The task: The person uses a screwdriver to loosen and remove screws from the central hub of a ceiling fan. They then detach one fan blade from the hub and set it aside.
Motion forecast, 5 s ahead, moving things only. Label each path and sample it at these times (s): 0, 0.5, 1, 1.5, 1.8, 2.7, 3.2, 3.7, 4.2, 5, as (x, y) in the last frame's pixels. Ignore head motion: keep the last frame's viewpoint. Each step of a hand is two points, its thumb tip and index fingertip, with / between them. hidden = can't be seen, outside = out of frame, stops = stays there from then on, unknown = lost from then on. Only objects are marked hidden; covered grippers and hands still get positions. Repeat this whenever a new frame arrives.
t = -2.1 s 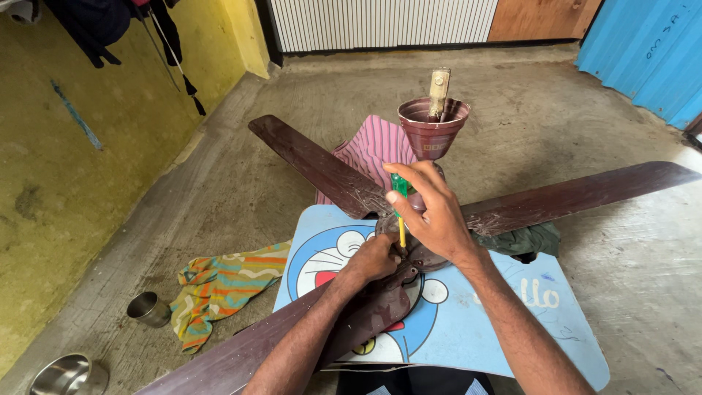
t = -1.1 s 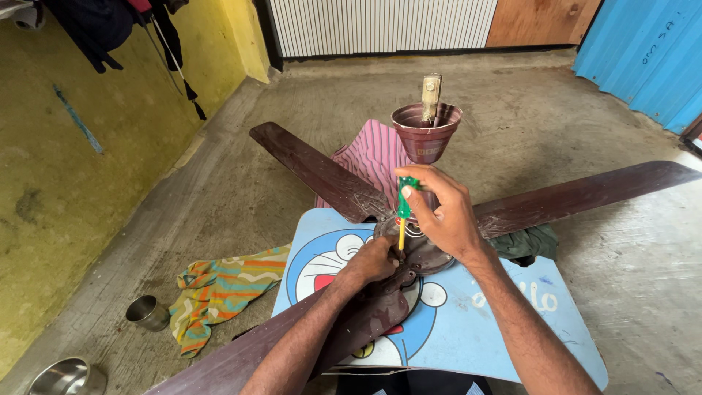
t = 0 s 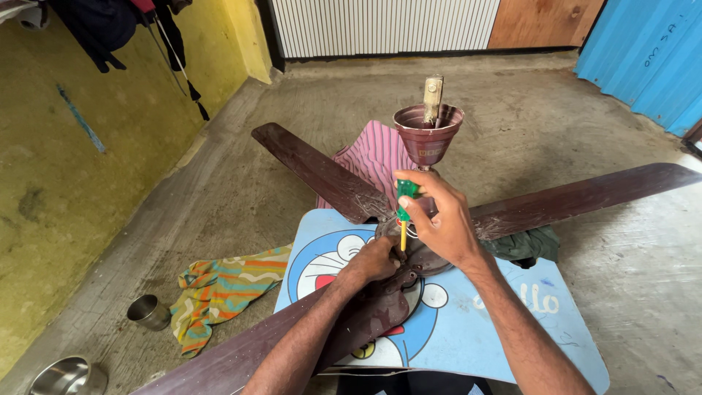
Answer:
maroon fan blade: (272, 343) (268, 347) (254, 358) (263, 349) (269, 347) (256, 348) (258, 346) (261, 345) stops
right hand: (404, 202)/(401, 174) (397, 209)/(404, 174) (413, 198)/(422, 160) (405, 200)/(419, 164) (411, 198)/(414, 165) (405, 199)/(408, 162) (410, 191)/(416, 166) stops

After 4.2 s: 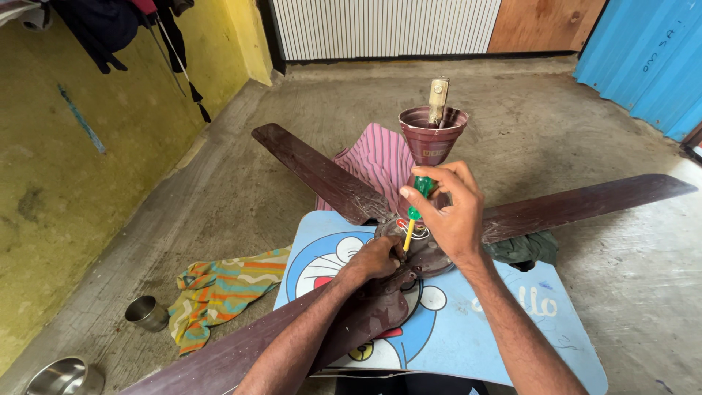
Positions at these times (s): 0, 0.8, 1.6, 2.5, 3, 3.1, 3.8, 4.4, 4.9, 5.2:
green and yellow screwdriver: (414, 214) (412, 211) (410, 213) (413, 211) (403, 212) (397, 212) (378, 237) (382, 245) (388, 243) (397, 249)
maroon fan blade: (263, 342) (266, 341) (266, 340) (267, 341) (270, 341) (270, 337) (241, 373) (247, 372) (256, 358) (258, 358)
left hand: (394, 265)/(400, 256) (392, 264)/(401, 254) (394, 265)/(400, 257) (394, 266)/(397, 258) (375, 260)/(378, 253) (368, 258)/(371, 250) (352, 263)/(353, 257) (351, 259)/(353, 254) (353, 256)/(354, 250) (352, 254)/(353, 249)
right hand: (408, 191)/(416, 169) (408, 189)/(415, 167) (408, 192)/(409, 173) (410, 190)/(417, 168) (407, 197)/(414, 173) (404, 200)/(410, 175) (388, 233)/(389, 213) (397, 246)/(396, 228) (403, 248)/(405, 231) (414, 257)/(421, 240)

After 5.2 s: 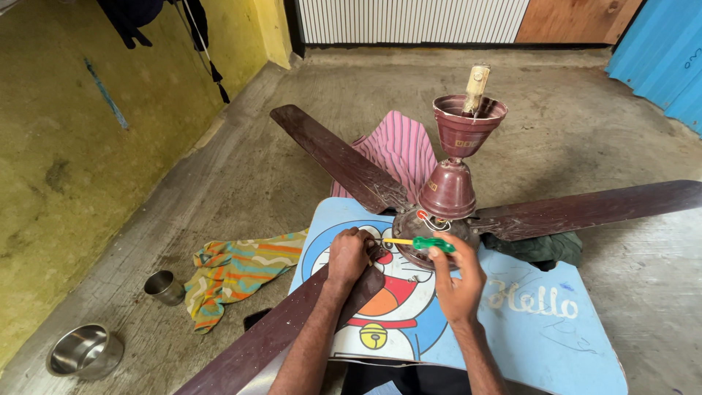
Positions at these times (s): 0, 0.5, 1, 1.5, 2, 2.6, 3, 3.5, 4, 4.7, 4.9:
green and yellow screwdriver: (418, 242) (437, 267) (457, 273) (408, 246) (415, 266) (480, 325) (478, 306) (477, 306) (476, 304) (511, 317) (508, 315)
maroon fan blade: (271, 340) (270, 340) (268, 340) (266, 339) (269, 339) (269, 339) (270, 339) (270, 339) (269, 337) (251, 365) (249, 368)
left hand: (368, 244)/(369, 239) (368, 245)/(365, 242) (361, 230)/(360, 232) (361, 223)/(364, 238) (364, 227)/(368, 241) (369, 231)/(368, 245) stops
right hand: (435, 251)/(443, 234) (464, 278)/(479, 270) (496, 283)/(509, 274) (392, 247)/(392, 234) (369, 236)/(372, 233) (411, 281)/(411, 275) (414, 284)/(414, 276) (415, 288)/(413, 280) (416, 290)/(412, 278) (438, 289)/(436, 283) (440, 289)/(438, 283)

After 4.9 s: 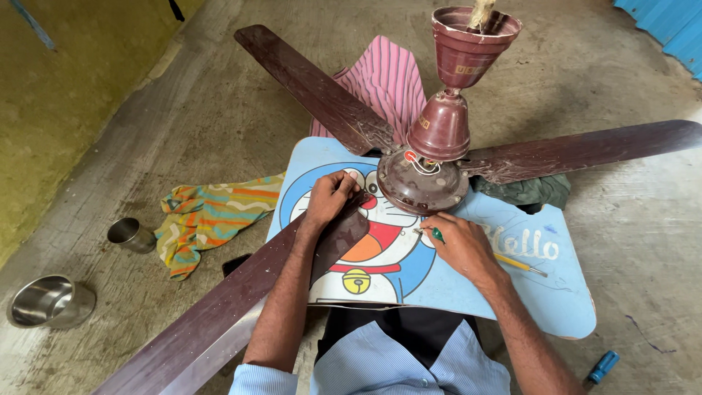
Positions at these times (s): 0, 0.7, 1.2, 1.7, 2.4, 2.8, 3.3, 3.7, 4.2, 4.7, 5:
green and yellow screwdriver: (494, 256) (535, 265) (510, 278) (470, 267) (458, 270) (456, 273) (389, 213) (387, 208) (388, 209) (410, 269) (410, 263)
maroon fan blade: (230, 311) (229, 310) (231, 305) (246, 291) (255, 281) (261, 275) stops
small metal screw: (418, 230) (459, 234) stops
left hand: (354, 174)/(353, 191) (354, 175)/(353, 191) (368, 192)/(358, 200) (368, 210)/(371, 203) (376, 229)/(375, 203) (383, 235)/(380, 223) (372, 216)/(369, 219) (367, 212)/(367, 217) (364, 210)/(364, 213) (365, 216)/(365, 216) (365, 220)/(369, 221)
right hand: (427, 231)/(425, 225) (466, 237)/(463, 232) (432, 245)/(430, 229) (415, 243)/(414, 229) (402, 243)/(409, 225) (387, 235)/(396, 226) (374, 213)/(379, 210) (370, 205)/(377, 204) (366, 208)/(374, 212) (365, 215)/(371, 222) (376, 220)/(375, 223)

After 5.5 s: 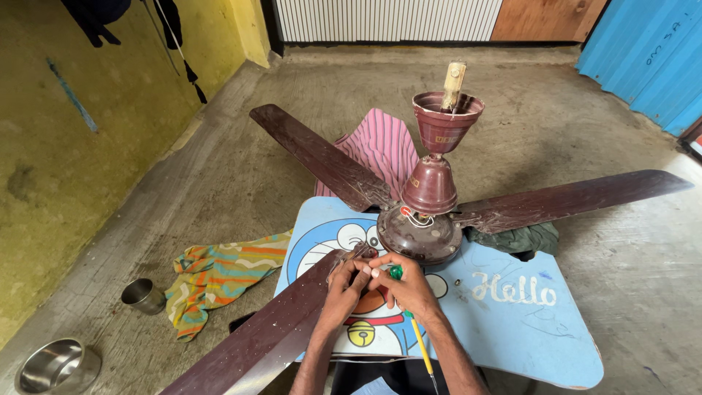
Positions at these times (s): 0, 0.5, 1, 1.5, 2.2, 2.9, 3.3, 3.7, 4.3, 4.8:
green and yellow screwdriver: (411, 318) (413, 322) (478, 271) (483, 278) (517, 366) (522, 367) (526, 371) (454, 226) (464, 201) (443, 231)
maroon fan blade: (270, 332) (255, 351) (246, 354) (251, 355) (273, 332) (281, 325) (283, 323) (288, 320) (276, 326) (305, 304)
small metal screw: (371, 270) (371, 273) (459, 276) stops
left hand: (369, 269)/(371, 273) (377, 274)/(374, 276) (372, 288)/(375, 270) (359, 285)/(364, 264) (374, 263)/(356, 230) (376, 239)/(357, 214) (374, 237)/(355, 212) (337, 210)/(336, 202) (359, 225)/(344, 209) (340, 333)/(314, 265)
right hand: (373, 274)/(372, 266) (379, 277)/(377, 270) (460, 275)/(460, 270) (465, 283)/(468, 271) (478, 349)/(483, 342) (470, 368)/(481, 364) (469, 322)/(484, 322) (419, 217)/(433, 204) (437, 198)/(457, 178) (420, 232)/(425, 227)

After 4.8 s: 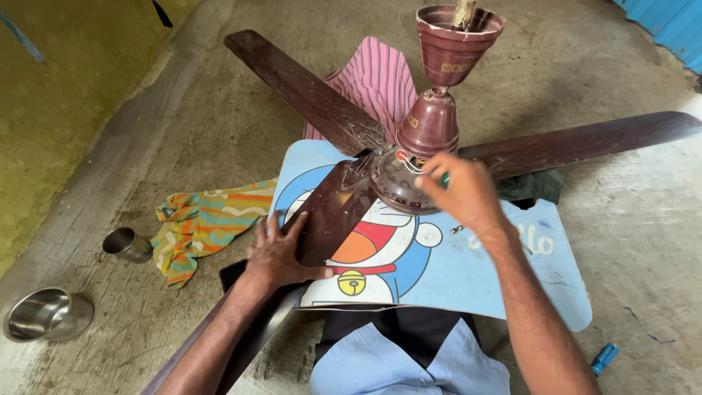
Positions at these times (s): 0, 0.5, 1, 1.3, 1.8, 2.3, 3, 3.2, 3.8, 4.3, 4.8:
green and yellow screwdriver: (444, 179) (410, 265) (416, 248) (492, 250) (487, 153) (483, 181) (483, 160) (489, 162) (459, 118) (476, 178) (466, 183)
maroon fan blade: (291, 258) (274, 279) (278, 268) (292, 263) (299, 250) stops
maroon ceiling fan: (423, 151) (423, 151) (423, 151) (423, 151) (423, 151) (423, 151) (427, 153) (428, 154) (419, 168) (414, 176) (407, 179)
left hand: (330, 284)/(302, 215) (253, 289)/(242, 292) (272, 248)/(252, 237) (286, 234)/(267, 228) (304, 148)/(303, 145) (302, 112)/(312, 134) (306, 132)/(318, 143) (312, 148)/(318, 155) (296, 173)/(296, 183) (305, 207)/(299, 222) (418, 124)/(414, 79)
right hand: (419, 180)/(425, 175) (328, 267)/(336, 235) (340, 249)/(346, 226) (391, 220)/(400, 198) (450, 153)/(466, 129) (427, 124)/(451, 100) (439, 110)/(445, 99) (439, 112)/(440, 95) (430, 109)/(435, 120) (421, 120)/(419, 125) (427, 128)/(426, 118)

